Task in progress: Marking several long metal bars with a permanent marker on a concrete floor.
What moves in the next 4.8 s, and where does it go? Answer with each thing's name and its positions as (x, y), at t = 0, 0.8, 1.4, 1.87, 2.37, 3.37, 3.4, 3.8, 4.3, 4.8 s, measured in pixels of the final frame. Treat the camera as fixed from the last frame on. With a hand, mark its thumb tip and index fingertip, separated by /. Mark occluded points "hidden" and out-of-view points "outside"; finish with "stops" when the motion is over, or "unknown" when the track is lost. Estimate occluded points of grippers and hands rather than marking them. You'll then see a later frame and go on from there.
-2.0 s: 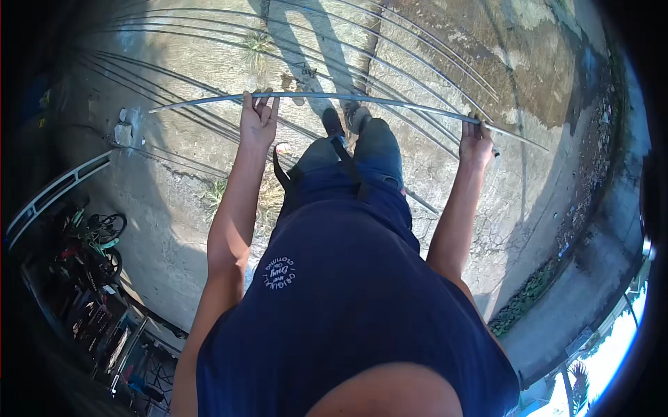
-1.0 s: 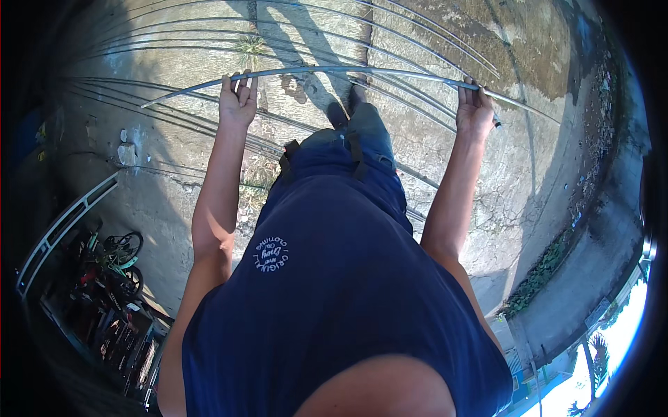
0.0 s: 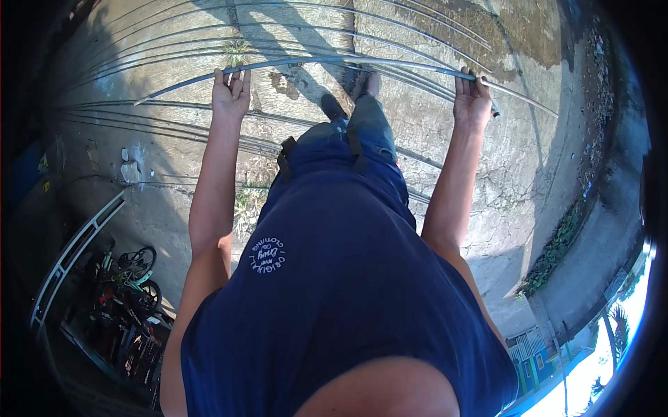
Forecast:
short metal bar: (353, 59) (420, 129) (414, 98) (413, 87) (415, 86) (415, 83) (415, 84) (415, 83) (416, 83) (407, 79)
white permanent marker: (494, 109) (479, 167) (455, 117) (451, 108) (453, 107) (453, 104) (453, 105) (453, 104) (453, 104) (459, 107)
left hand: (215, 71)/(234, 69) (331, 97)/(336, 101) (357, 78)/(356, 80) (361, 68)/(359, 71) (360, 67)/(358, 69) (356, 62)/(354, 63) (356, 63)/(355, 63) (357, 62)/(355, 63) (358, 62)/(355, 62) (368, 68)/(366, 69)
right hand: (478, 82)/(480, 76) (474, 152)/(474, 151) (450, 112)/(451, 114) (449, 105)/(453, 106) (451, 106)/(457, 106) (450, 103)/(458, 106) (451, 103)/(458, 106) (451, 103)/(458, 106) stops

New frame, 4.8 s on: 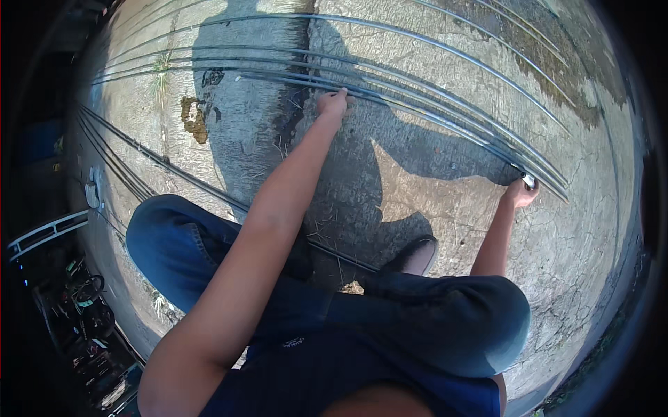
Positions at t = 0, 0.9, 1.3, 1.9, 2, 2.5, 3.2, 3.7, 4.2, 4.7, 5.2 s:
short metal bar: (428, 115) (370, 96) (355, 94) (317, 83) (313, 83) (316, 84) (316, 86) stops
white permanent marker: (528, 180) outside (250, 4) (270, 44) (268, 43) (262, 45) stops
black marker cap: hidden (294, 88) (295, 94) (282, 89) (280, 89) (281, 92) (276, 93) stops
left hand: (343, 89)/(343, 93) (290, 79)/(295, 83) (293, 80)/(295, 85) (283, 73)/(285, 76) (281, 75)/(282, 78) stops
right hand: (524, 173)/(535, 178) outside (236, 21)/(245, 22) (258, 60)/(267, 61) (256, 59)/(266, 59) (251, 62)/(260, 62) stops

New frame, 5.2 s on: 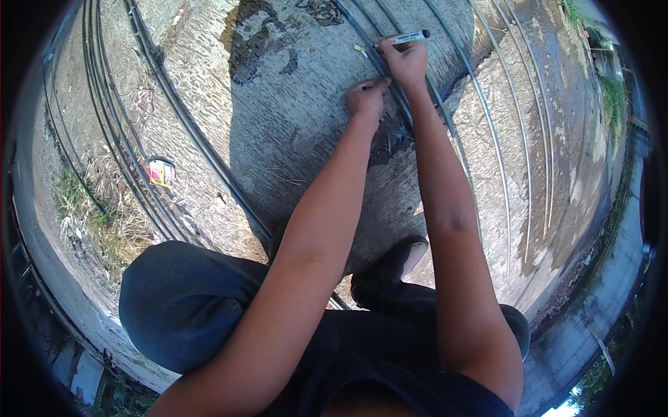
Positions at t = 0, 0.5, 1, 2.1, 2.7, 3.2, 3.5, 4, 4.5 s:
short metal bar: (409, 125) (406, 121) (408, 120) (408, 119) (406, 116) (425, 153) (428, 159) (414, 168) (369, 187)
white permanent marker: (405, 39) (406, 38) (406, 40) (406, 40) (406, 39) (428, 109) (418, 116) (414, 127) (388, 128)
long metal bar: (348, 17) (348, 17) (348, 17) (348, 17) (348, 17) (348, 17) (343, 6) (341, 22) (327, 38)
black marker cap: (366, 89) (368, 89) (367, 89) (366, 88) (367, 88) (370, 88) (371, 88) (347, 100) (269, 128)
left hand: (389, 80)/(382, 82) (390, 80)/(383, 84) (388, 79)/(384, 86) (389, 81)/(383, 84) (389, 80)/(384, 87) (392, 87)/(383, 86) (392, 84)/(384, 86) (369, 91)/(361, 89) (287, 108)/(287, 106)
right hand: (379, 41)/(384, 44) (381, 39)/(388, 45) (381, 42)/(385, 45) (379, 41)/(385, 46) (381, 40)/(387, 46) (418, 102)/(422, 93) (415, 117)/(420, 106) (411, 128)/(415, 115) (389, 128)/(390, 117)

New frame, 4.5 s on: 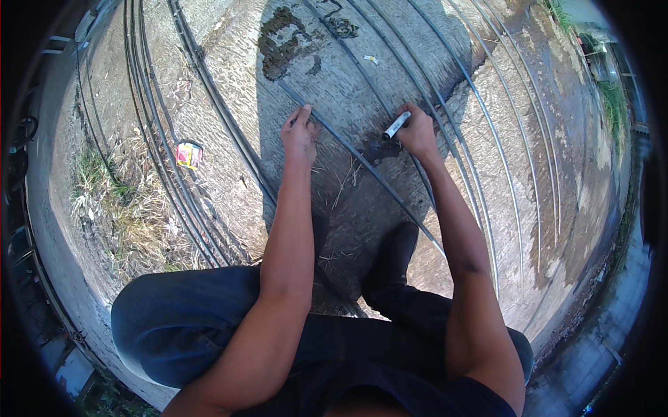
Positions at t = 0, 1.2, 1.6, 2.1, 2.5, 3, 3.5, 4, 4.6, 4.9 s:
short metal bar: (381, 179) (393, 209) (390, 211) (384, 208) (380, 191) (371, 184) (344, 164) (334, 156) (353, 142) (380, 114)
white permanent marker: (397, 125) (451, 280) (441, 281) (459, 273) (452, 267) (415, 266) (438, 231) (421, 257) (428, 252) (452, 239)
long metal bar: (344, 48) (362, 84) (355, 92) (370, 83) (359, 67) (346, 80) (349, 59) (318, 61) outside outside
black marker cap: (292, 122) (300, 124) (294, 126) (268, 101) hidden hidden hidden hidden hidden hidden
left hand: (309, 105)/(309, 104) (317, 117)/(310, 132) (308, 116)/(308, 127) (282, 86)/(282, 95) (281, 66)/(279, 74) (263, 17)/(264, 25) (253, 1)/(255, 10) outside/(239, 8) (257, 1)/(259, 10) outside
right hand: (398, 125)/(399, 116) (441, 280)/(454, 266) (443, 280)/(448, 269) (459, 273)/(464, 261) (449, 264)/(457, 252) (412, 260)/(419, 251) (437, 227)/(443, 217) (421, 246)/(423, 244) (404, 247)/(411, 244) (430, 230)/(428, 226)

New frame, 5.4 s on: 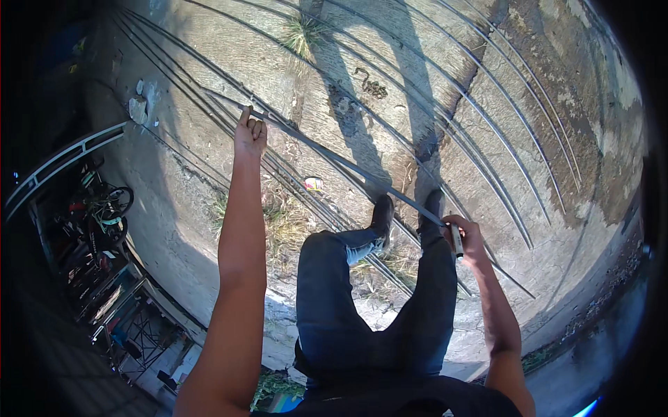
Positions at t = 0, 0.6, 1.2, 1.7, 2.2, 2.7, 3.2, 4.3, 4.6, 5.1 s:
short metal bar: (360, 171) (257, 103) (254, 56) (302, 47) (313, 40) (315, 43) stops
white permanent marker: (456, 239) (300, 144) (271, 77) (289, 61) (296, 54) (298, 57) stops
left hand: (245, 107)/(251, 107) (171, 55)/(177, 53) (166, 18)/(167, 19) outside/(204, 2) outside outside (220, 3)/(223, 4) (225, 2)/(228, 3) (227, 2)/(230, 3) (232, 3)/(233, 3)
right hand: (442, 230)/(442, 222) (292, 133)/(300, 127) (277, 70)/(275, 63) (293, 57)/(296, 53) (300, 53)/(302, 48) (301, 54)/(303, 50) (301, 54)/(304, 49) (304, 51)/(306, 45) (305, 52)/(308, 46) (307, 54)/(310, 50)

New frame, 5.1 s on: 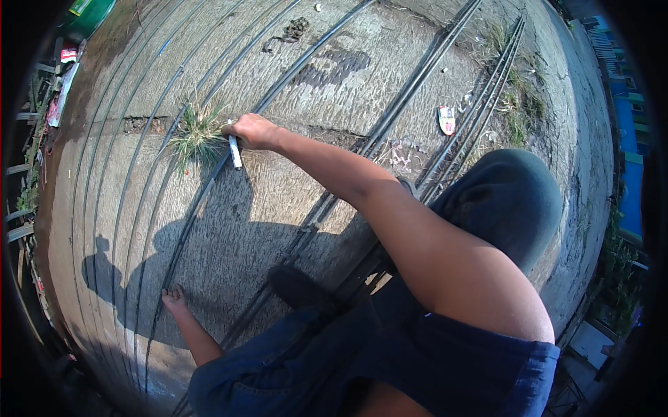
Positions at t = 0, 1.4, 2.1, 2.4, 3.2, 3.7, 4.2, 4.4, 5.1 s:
short metal bar: (225, 156) (210, 179) (190, 222) (157, 317) stops
white permanent marker: (235, 148) (242, 131) (232, 127) (120, 182) (140, 296) stops
left hand: (160, 288)/(164, 289) (163, 282)/(169, 285) (167, 297)/(165, 303) (169, 298)/(166, 306) (169, 301)/(165, 310) stops
right hand: (232, 137)/(225, 135) (245, 135)/(229, 122) (230, 128)/(218, 118) (127, 198)/(135, 193) (151, 308)/(153, 301) stops

